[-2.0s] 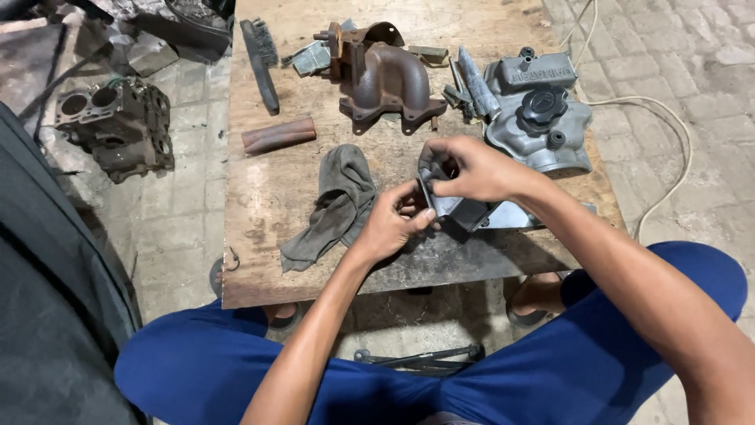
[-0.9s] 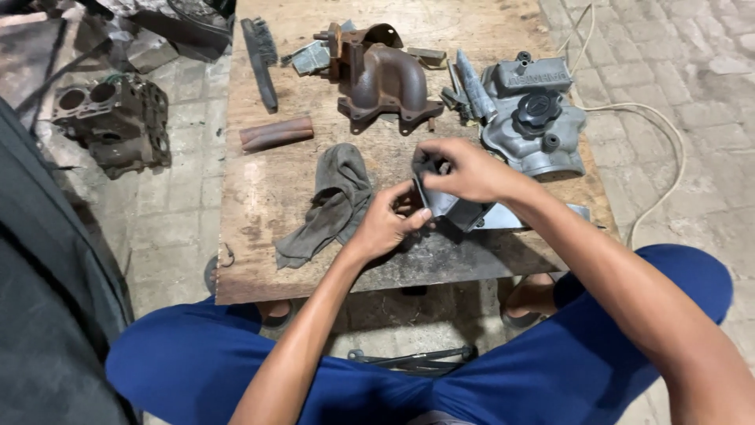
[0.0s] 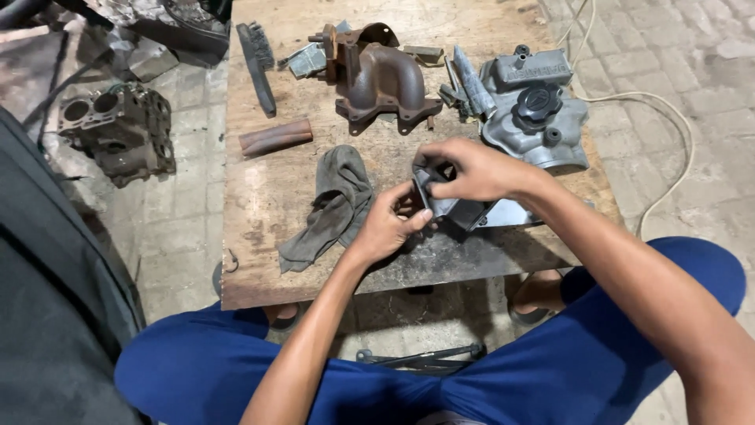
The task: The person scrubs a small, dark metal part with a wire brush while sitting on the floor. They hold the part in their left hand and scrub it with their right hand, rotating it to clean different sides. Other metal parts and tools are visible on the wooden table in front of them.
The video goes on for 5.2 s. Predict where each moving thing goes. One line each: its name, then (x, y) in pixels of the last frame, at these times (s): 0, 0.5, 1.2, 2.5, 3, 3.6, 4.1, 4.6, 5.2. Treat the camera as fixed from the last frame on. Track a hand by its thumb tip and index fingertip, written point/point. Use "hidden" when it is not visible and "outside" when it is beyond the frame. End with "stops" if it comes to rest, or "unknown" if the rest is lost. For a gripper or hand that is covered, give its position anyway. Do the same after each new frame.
right hand: (436, 190)/(422, 177) (434, 179)/(425, 178) (444, 180)/(434, 183) (434, 175)/(429, 163) (433, 175)/(432, 167) (435, 180)/(430, 170) (424, 170)/(426, 162) (433, 179)/(423, 170) (429, 177)/(438, 175)

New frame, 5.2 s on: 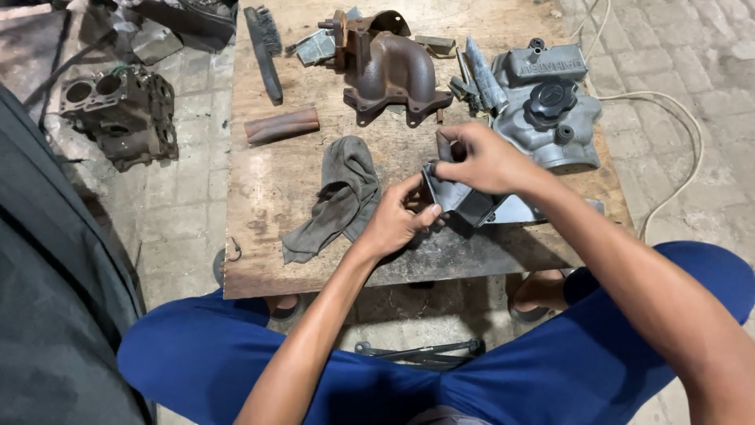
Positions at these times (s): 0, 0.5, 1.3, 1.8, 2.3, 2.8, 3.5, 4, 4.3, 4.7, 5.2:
small dark abrasive pad: (444, 158) (439, 157) (438, 156) (440, 157) (472, 101) (451, 158) (449, 167) (438, 157) (438, 157) (438, 160) (453, 139)
right hand: (439, 171)/(448, 168) (432, 168)/(447, 165) (426, 175)/(444, 178) (434, 173)/(443, 176) (464, 112)/(460, 105) (450, 155)/(440, 142) (448, 181)/(444, 163) (435, 170)/(430, 158) (434, 172)/(428, 159) (432, 176)/(430, 159) (443, 143)/(439, 123)

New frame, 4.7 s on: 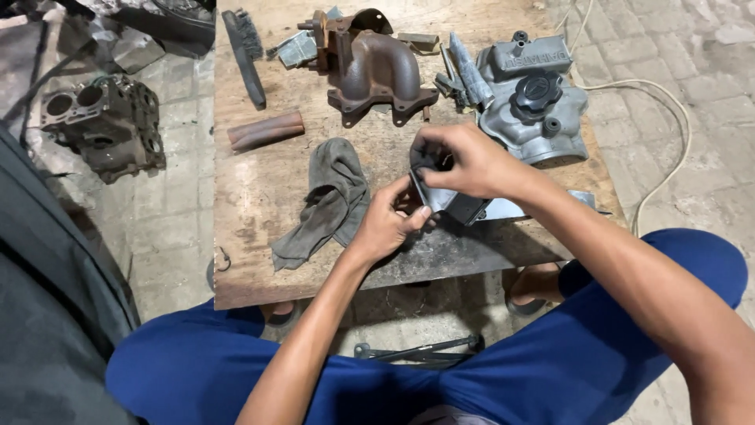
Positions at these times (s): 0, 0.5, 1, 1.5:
small dark abrasive pad: (428, 161) (442, 138) (434, 153) (433, 169)
right hand: (423, 177)/(419, 160) (432, 143)/(427, 123) (432, 164)/(425, 145) (439, 178)/(431, 166)

